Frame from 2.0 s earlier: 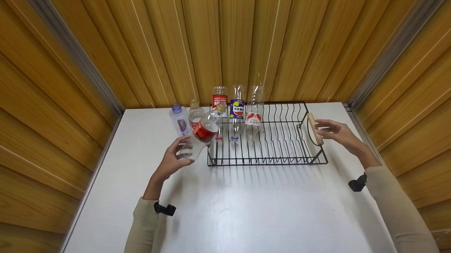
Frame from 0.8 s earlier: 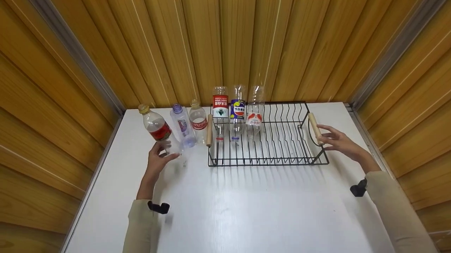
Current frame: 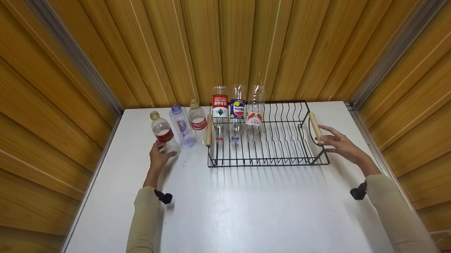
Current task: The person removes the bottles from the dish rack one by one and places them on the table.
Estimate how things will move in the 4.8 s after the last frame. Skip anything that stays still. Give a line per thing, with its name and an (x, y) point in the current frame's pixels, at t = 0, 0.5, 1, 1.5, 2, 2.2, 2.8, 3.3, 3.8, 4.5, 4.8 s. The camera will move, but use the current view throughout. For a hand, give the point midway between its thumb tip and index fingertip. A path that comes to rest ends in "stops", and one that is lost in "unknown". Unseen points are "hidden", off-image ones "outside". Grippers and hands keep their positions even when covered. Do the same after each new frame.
left hand: (173, 148) (174, 143) (173, 145) (170, 154) (190, 152) (202, 149) (214, 149) stops
right hand: (324, 135) (324, 135) (324, 135) (324, 134) (325, 134) (325, 134) (325, 134) (317, 117) (280, 118) (265, 117) (263, 118)

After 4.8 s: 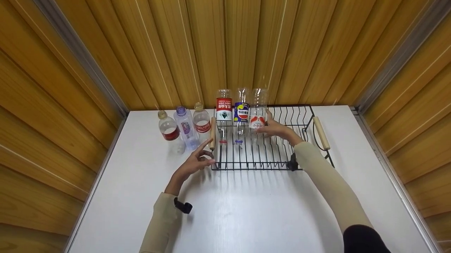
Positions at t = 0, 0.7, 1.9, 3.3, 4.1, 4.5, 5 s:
clear water bottle with white and red label: (258, 119) (266, 116) (268, 123) (260, 144) (254, 152) (240, 147) (211, 138)
left hand: (217, 152) (218, 152) (217, 152) (230, 147) (237, 159) (226, 156) (201, 152)
right hand: (266, 122) (273, 119) (285, 125) (282, 143) (276, 145) (304, 128) (326, 129)

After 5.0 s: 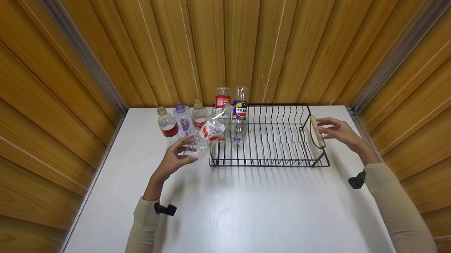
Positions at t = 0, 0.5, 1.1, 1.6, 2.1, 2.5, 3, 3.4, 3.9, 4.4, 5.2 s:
clear water bottle with white and red label: (209, 135) (182, 134) (165, 138) (149, 143) (151, 144) (153, 137) stops
left hand: (200, 149) (185, 151) (170, 154) (160, 155) (158, 154) (160, 149) (159, 148) (151, 152) (167, 163) (202, 154) (218, 147)

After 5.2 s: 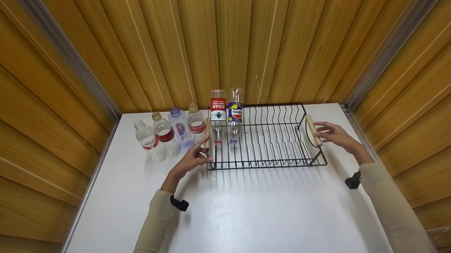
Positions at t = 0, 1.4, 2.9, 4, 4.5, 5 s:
clear Pepsi bottle with blue and yellow label: (235, 115) (235, 115) (252, 111) (254, 119) (245, 127) (245, 142)
right hand: (320, 130) (243, 124) (254, 123) (261, 131) (262, 135) (266, 138)

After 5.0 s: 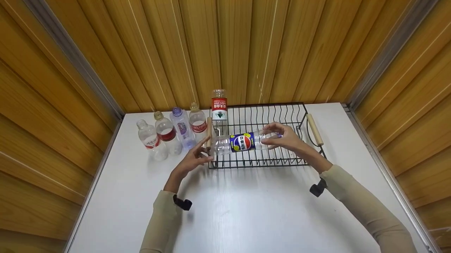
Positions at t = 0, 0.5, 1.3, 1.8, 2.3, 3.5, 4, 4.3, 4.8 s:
clear Pepsi bottle with blue and yellow label: (245, 142) (248, 142) (245, 152) (228, 148) (193, 137) (134, 153) (133, 154) (134, 152) (135, 149)
left hand: (215, 149) (214, 149) (229, 159) (214, 157) (188, 154) (152, 163) (143, 166) (143, 164) (143, 161)
right hand: (267, 139) (270, 140) (271, 142) (296, 132) (320, 127) (320, 134) stops

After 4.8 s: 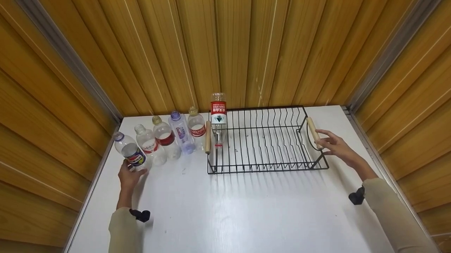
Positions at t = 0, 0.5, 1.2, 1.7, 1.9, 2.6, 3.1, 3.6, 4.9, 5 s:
left hand: (141, 166) (141, 166) (144, 177) (174, 174) (185, 168) (212, 158) stops
right hand: (321, 138) (322, 138) (322, 137) (323, 137) (323, 137) (323, 138) (317, 130) (265, 119) (225, 130) (225, 130)

